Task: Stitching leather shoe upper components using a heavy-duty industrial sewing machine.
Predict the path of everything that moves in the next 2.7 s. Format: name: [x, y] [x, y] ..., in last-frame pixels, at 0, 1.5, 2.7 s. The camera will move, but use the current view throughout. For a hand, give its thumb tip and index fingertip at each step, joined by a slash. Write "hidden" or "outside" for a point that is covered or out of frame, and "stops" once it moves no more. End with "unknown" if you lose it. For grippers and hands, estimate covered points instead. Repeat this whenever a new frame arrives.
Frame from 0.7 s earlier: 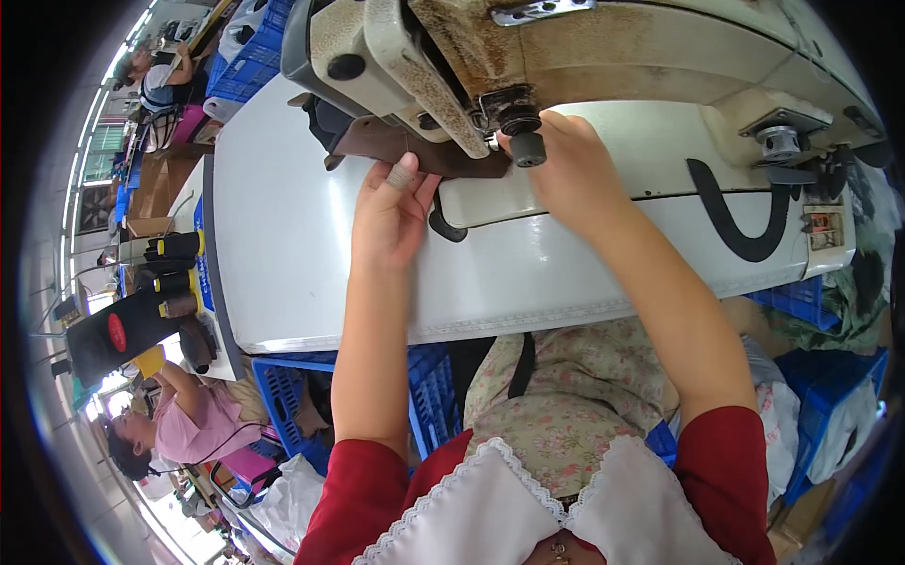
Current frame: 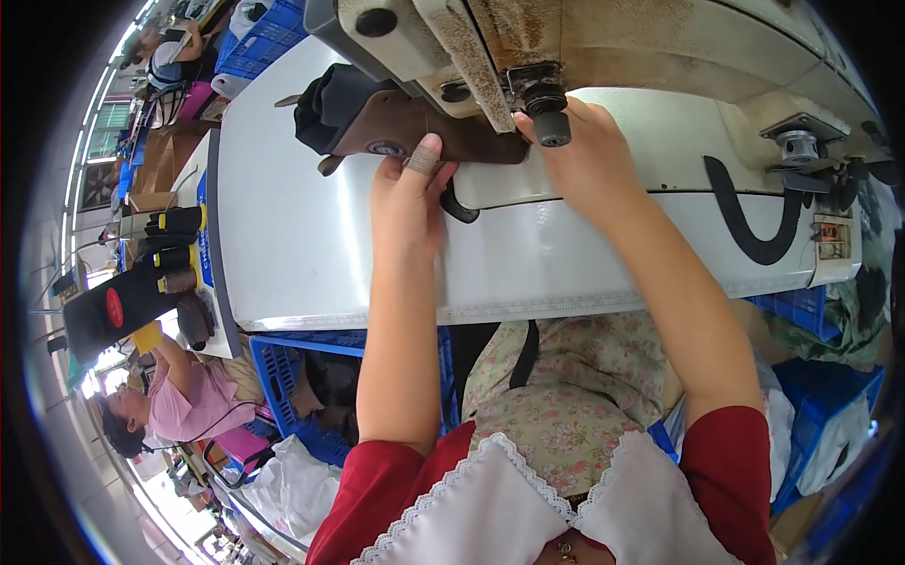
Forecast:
left hand: [436, 139]/[423, 137] [467, 151]/[424, 148] [500, 170]/[502, 151]

